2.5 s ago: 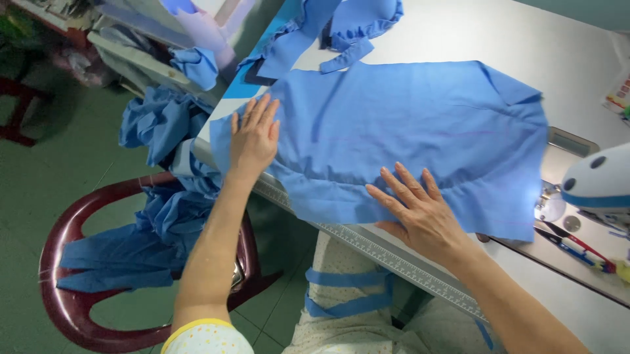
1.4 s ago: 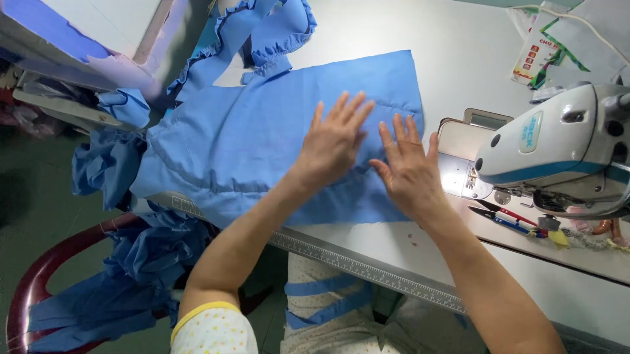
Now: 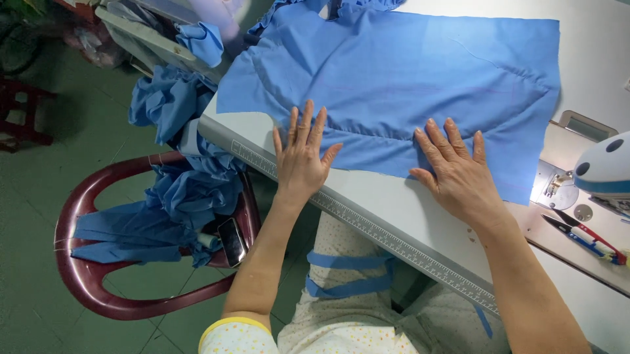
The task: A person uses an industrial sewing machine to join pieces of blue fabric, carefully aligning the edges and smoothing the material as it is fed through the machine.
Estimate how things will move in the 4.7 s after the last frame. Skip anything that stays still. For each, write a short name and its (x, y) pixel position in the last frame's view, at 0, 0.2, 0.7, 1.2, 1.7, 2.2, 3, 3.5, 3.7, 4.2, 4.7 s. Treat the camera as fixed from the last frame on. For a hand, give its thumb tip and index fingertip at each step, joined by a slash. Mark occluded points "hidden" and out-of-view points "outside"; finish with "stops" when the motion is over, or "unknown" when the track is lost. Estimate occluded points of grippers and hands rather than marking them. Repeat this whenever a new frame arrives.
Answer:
large blue fabric panel with curved seam: (394, 96) (395, 98) (429, 87) (428, 86) (427, 84) (427, 89) (436, 85) (440, 83) (436, 84) (430, 84) (434, 80)
left hand: (341, 147)/(326, 114) (339, 152)/(333, 132) (374, 173)/(360, 141) (355, 159)/(346, 127) (319, 136)/(312, 114) (327, 150)/(321, 133) (330, 147)/(331, 126) stops
right hand: (411, 171)/(417, 132) (397, 178)/(403, 133) (409, 177)/(410, 137) (402, 178)/(402, 137) (402, 179)/(402, 137) (376, 190)/(373, 147) (381, 183)/(377, 148) (385, 176)/(391, 141) (391, 172)/(402, 134) (415, 157)/(439, 116) (415, 156)/(438, 114)

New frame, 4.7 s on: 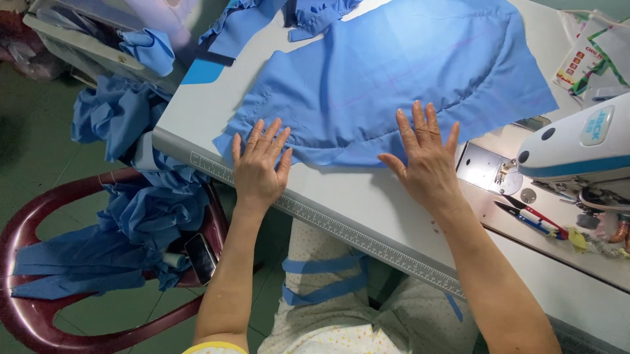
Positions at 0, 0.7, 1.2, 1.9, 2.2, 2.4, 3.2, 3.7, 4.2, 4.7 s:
large blue fabric panel with curved seam: (389, 84) (383, 85) (382, 80) (385, 77) (382, 77) (384, 81) (405, 77) (397, 75) (396, 76) (390, 80)
left hand: (290, 151)/(290, 131) (330, 179)/(323, 145) (293, 158)/(278, 125) (259, 97)/(253, 102) (259, 116)/(256, 103) (256, 119)/(255, 103) (260, 120)/(268, 108) (324, 167)/(312, 128) (350, 185)/(343, 150) (341, 177)/(334, 154)
right hand: (377, 157)/(395, 115) (379, 166)/(383, 124) (378, 165)/(383, 124) (389, 161)/(373, 136) (393, 157)/(376, 133) (395, 155)/(370, 137) (396, 158)/(366, 136) (398, 161)/(367, 139) (389, 166)/(357, 154) (397, 161)/(371, 147)

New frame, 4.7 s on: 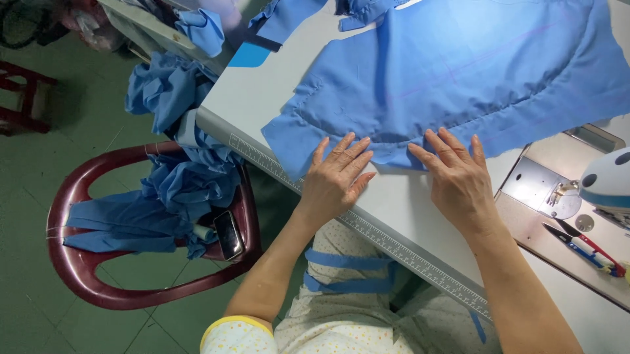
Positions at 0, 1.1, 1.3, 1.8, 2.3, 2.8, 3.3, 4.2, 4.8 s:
large blue fabric panel with curved seam: (443, 79) (449, 68) (450, 67) (456, 69) (450, 67) (450, 70) (460, 107) (456, 103) (427, 110)
left hand: (376, 175)/(372, 151) (400, 160)/(407, 123) (387, 130)/(393, 101) (396, 130)/(403, 100) (359, 101)/(362, 74) (367, 130)/(354, 105) (413, 147)/(445, 150) (475, 159)/(508, 143) (360, 201)/(373, 185)
right hand: (437, 165)/(411, 147) (436, 163)/(412, 145) (437, 164)/(412, 145) (432, 165)/(408, 145) (433, 165)/(407, 146) (461, 149)/(442, 127) (461, 165)/(451, 132) (465, 248)/(469, 224) (468, 155)/(470, 127)

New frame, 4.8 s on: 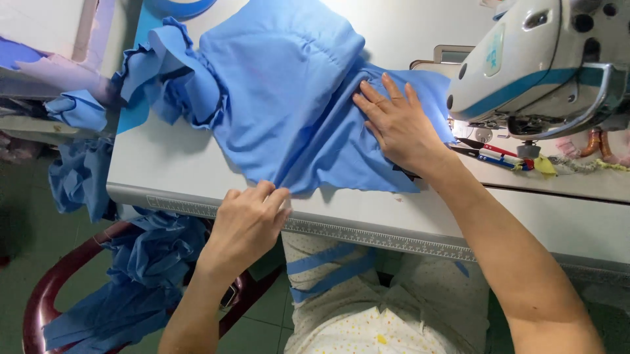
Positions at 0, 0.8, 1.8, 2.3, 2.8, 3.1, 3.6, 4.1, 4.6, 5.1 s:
large blue fabric panel with curved seam: (305, 98) (313, 107) (323, 112) (295, 97) (309, 99) (313, 120) (314, 128) (321, 141) (308, 148) (295, 140)
ruffled blue fabric strip: (169, 77) (169, 77) (107, 138) (42, 237) (158, 243) (162, 236) stops
left hand: (284, 207)/(289, 188) (359, 105)/(365, 71) (118, 149)/(131, 137) (5, 256)/outside (137, 277)/(119, 283) (150, 145)/(149, 121) (339, 55)/(344, 31) (212, 59)/(196, 39) (271, 53)/(277, 34) (307, 73)/(310, 46)
right hand: (365, 121)/(354, 95) (381, 202)/(387, 155) (346, 133)/(346, 89) (338, 119)/(333, 79) (353, 122)/(351, 85) (343, 120)/(346, 76) (344, 180)/(321, 156) (340, 122)/(339, 80) (291, 146)/(274, 108) (317, 153)/(307, 109)

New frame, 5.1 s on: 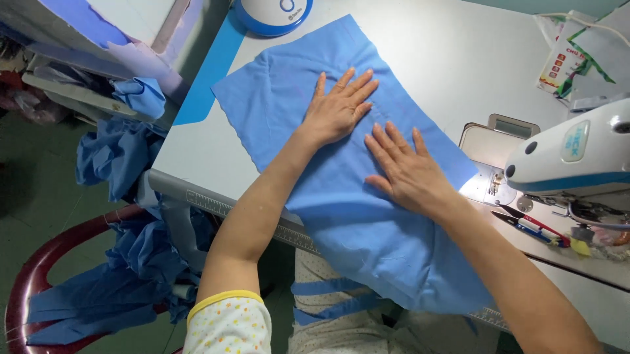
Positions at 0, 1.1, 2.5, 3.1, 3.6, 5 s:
large blue fabric panel with curved seam: (345, 162) (338, 132) (338, 127) (332, 125) (357, 142) (371, 148)
red and blue thread snips: (530, 224) (530, 224) (530, 224) (530, 224) (535, 224) (480, 212)
left hand: (370, 105)/(378, 81) (409, 128)/(422, 105) (400, 113)/(414, 91) (400, 112)/(413, 90) (431, 209)/(445, 184) (442, 228)/(455, 212)
right hand: (366, 180)/(366, 137) (420, 221)/(430, 176) (428, 268)/(428, 240) (462, 267)/(465, 241) (533, 229)/(534, 214) (484, 219)/(471, 200)

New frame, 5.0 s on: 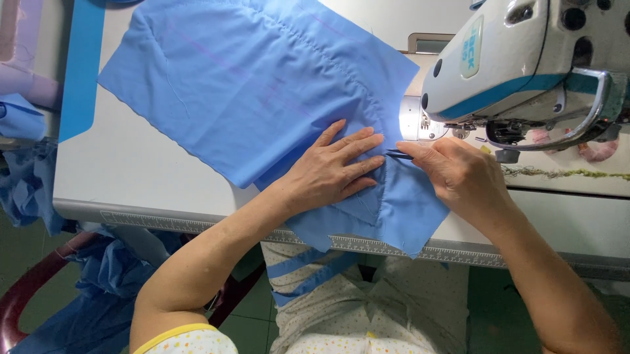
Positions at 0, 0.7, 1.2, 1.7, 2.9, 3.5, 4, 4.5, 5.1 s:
large blue fabric panel with curved seam: (281, 113) (282, 110) (283, 108) (300, 126) (325, 100) stops
red and blue thread snips: (408, 155) (408, 158) (412, 161) (432, 163) (412, 162) (410, 161) (412, 162) (414, 163) (417, 164)
left hand: (378, 181)/(387, 161) (378, 183)/(389, 162) (377, 184)/(388, 165) (356, 112)/(362, 71) (382, 204)/(401, 173) stops
right hand: (418, 160)/(401, 143) (419, 161)/(395, 146) (424, 164)/(396, 153) (438, 175)/(426, 148) (420, 166)/(400, 148) (418, 166)/(398, 146) (420, 167)/(401, 148) (418, 169)/(401, 146) (422, 169)/(395, 154)

